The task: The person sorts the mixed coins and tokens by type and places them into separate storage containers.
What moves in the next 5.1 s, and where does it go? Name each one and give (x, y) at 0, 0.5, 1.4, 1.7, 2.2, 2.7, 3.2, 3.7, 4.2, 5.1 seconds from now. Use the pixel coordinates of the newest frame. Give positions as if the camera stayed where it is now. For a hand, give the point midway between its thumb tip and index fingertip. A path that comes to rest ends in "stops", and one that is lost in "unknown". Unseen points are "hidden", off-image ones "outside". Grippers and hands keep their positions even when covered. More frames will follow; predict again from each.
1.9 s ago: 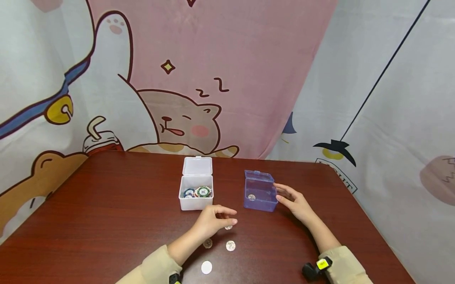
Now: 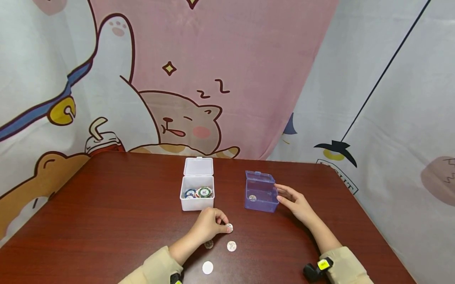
silver coin: (229, 228) (231, 227) (242, 222) (249, 215) (253, 199) (254, 190) (254, 189) (254, 188) (250, 195) (250, 195)
left hand: (235, 229) (235, 225) (247, 221) (252, 213) (256, 198) (257, 189) (258, 188) (258, 187) (258, 185) (259, 194)

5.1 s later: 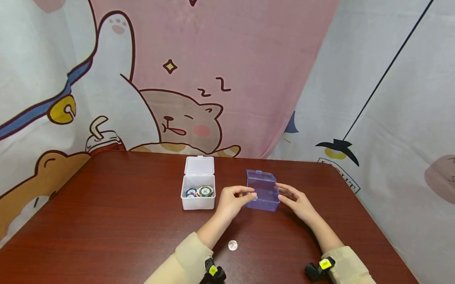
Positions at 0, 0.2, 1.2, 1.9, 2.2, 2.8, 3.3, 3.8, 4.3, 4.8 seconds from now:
silver coin: (210, 244) (210, 244) (210, 244) (210, 244) (210, 244) (210, 243) (210, 243) (210, 243) (218, 237) (229, 234)
left hand: (260, 194) (260, 198) (247, 220) (230, 231) (222, 236) (217, 245) (215, 246) (216, 242) (223, 236) (234, 233)

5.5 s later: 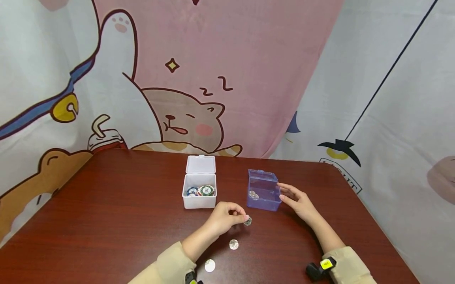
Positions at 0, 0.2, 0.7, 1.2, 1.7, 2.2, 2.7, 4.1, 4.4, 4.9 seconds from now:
silver coin: (247, 221) (251, 215) (256, 200) (258, 188) (259, 185) (258, 185) (254, 191) stops
left hand: (252, 219) (255, 214) (260, 199) (262, 186) (263, 184) (263, 184) (262, 183) (262, 200) (258, 206) (252, 215)

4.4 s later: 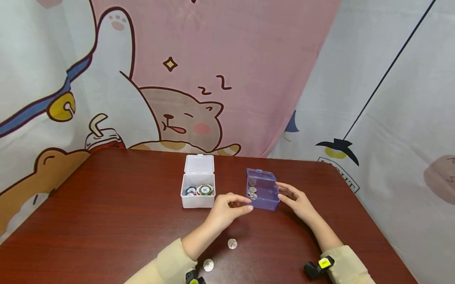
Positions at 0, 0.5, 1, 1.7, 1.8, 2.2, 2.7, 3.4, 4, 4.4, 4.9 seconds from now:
silver coin: (232, 244) (232, 244) (232, 244) (233, 244) (233, 244) (232, 245) (232, 244) (232, 243) (242, 231) (247, 219) (254, 204)
left hand: (257, 206) (251, 215) (244, 227) (242, 243) (242, 245) (241, 247) (239, 249) (239, 241) (247, 228) (253, 217) (258, 202)

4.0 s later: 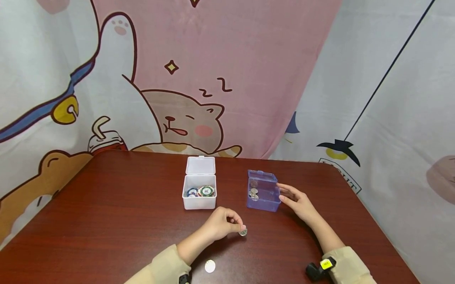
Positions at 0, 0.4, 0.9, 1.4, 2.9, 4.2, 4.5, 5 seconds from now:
silver coin: (243, 232) (248, 220) (255, 205) (257, 191) (257, 191) hidden hidden hidden
left hand: (248, 229) (254, 218) (259, 203) (262, 190) (263, 184) (256, 202) (252, 211) (243, 228)

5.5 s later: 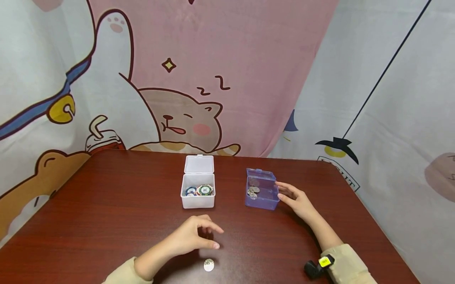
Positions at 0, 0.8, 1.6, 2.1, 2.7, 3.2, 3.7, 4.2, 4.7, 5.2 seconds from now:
left hand: (226, 241) (217, 264) (213, 265) (214, 266) (219, 273) (218, 275) (217, 274) (217, 274) stops

